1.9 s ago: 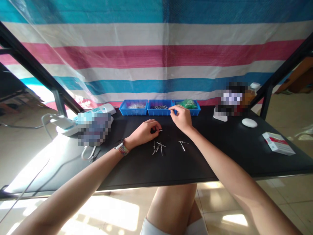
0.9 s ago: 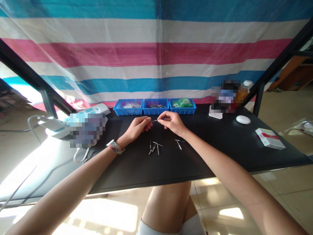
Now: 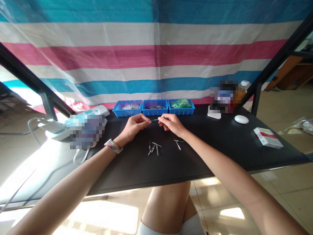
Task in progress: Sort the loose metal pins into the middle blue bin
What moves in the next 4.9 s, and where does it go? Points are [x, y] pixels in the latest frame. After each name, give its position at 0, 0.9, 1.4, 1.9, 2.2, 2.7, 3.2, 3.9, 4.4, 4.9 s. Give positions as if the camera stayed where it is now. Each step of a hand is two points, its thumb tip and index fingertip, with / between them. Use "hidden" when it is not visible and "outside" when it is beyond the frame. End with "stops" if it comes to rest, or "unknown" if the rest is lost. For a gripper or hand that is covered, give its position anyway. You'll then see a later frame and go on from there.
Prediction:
thin metal pin: [155, 119] [153, 121] [154, 120] [154, 122] [155, 122] [155, 123] [156, 103] hidden hidden hidden
thin metal pin: [157, 144] [157, 144] [157, 144] [157, 144] [157, 144] [157, 144] [157, 144] [155, 143] [160, 132] [156, 124]
left hand: [153, 122]/[148, 123] [149, 118]/[147, 125] [152, 121]/[148, 125] [153, 124]/[147, 124] [153, 124]/[146, 124] [154, 125]/[149, 122] [153, 127]/[152, 126] [153, 127]/[152, 126] [157, 139]/[158, 134] [161, 140]/[161, 137]
right hand: [158, 118]/[160, 123] [156, 122]/[158, 123] [157, 121]/[158, 121] [158, 122]/[159, 122] [158, 122]/[159, 122] [158, 122]/[161, 121] [165, 103]/[163, 105] [156, 143]/[152, 144] [157, 130]/[157, 130] [156, 124]/[158, 123]

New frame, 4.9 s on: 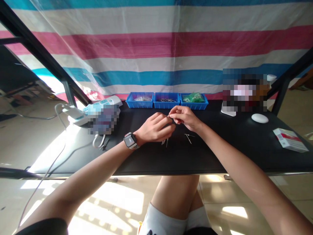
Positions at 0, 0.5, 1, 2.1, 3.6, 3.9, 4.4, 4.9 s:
left hand: [173, 132]/[172, 129] [164, 111]/[162, 117] [164, 110]/[161, 115] [163, 110]/[162, 117] [167, 116]/[162, 115] [165, 112]/[163, 117] [165, 112]/[162, 118] [165, 115]/[162, 117]

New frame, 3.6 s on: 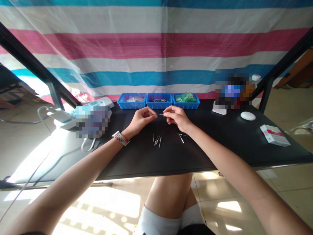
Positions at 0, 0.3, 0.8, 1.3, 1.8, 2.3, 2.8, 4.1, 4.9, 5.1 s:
thin metal pin: [160, 114] [160, 114] [160, 114] [160, 114] [161, 115] [166, 98] hidden hidden hidden hidden
thin metal pin: [183, 135] [183, 135] [183, 135] [183, 135] [183, 135] [183, 135] [183, 135] [160, 113] stops
right hand: [163, 114]/[165, 113] [162, 114]/[165, 111] [163, 113]/[165, 111] [163, 113]/[165, 112] [164, 114]/[166, 113] [170, 100]/[171, 101] [173, 124]/[173, 124] [162, 113]/[165, 113] [164, 111]/[166, 116] [164, 111]/[166, 117]

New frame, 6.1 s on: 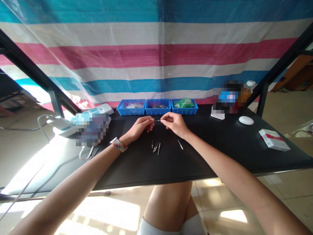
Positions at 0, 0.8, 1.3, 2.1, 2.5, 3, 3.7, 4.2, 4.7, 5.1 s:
thin metal pin: [180, 144] [180, 144] [180, 144] [180, 144] [180, 144] [180, 144] [181, 146] [162, 124] [158, 123] [159, 119]
right hand: [159, 121]/[162, 121] [161, 119]/[163, 122] [160, 120]/[163, 121] [159, 121]/[163, 120] [161, 120]/[163, 120] [161, 118]/[165, 118] [177, 141]/[183, 142] [162, 129]/[165, 128] [158, 125]/[161, 125] [162, 117]/[164, 123]

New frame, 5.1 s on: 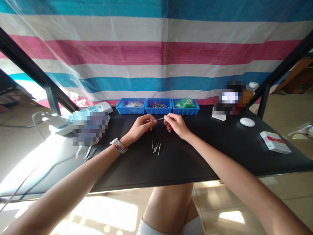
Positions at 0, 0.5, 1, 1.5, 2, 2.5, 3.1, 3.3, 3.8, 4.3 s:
right hand: [163, 117]/[165, 123] [163, 117]/[167, 124] [162, 121]/[166, 122] [161, 122]/[163, 122] [163, 117]/[164, 123] [162, 119]/[164, 123] [161, 121]/[163, 121] [161, 122]/[163, 121] [162, 121]/[165, 121] [166, 117]/[169, 117]

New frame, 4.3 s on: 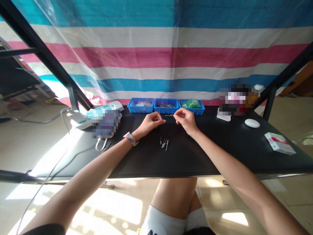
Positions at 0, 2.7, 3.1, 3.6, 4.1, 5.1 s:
thin metal pin: [161, 141] [171, 115] [170, 114] [165, 118] stops
right hand: [173, 115]/[176, 116] [173, 114]/[174, 114] [172, 114]/[174, 114] [168, 118]/[169, 118] stops

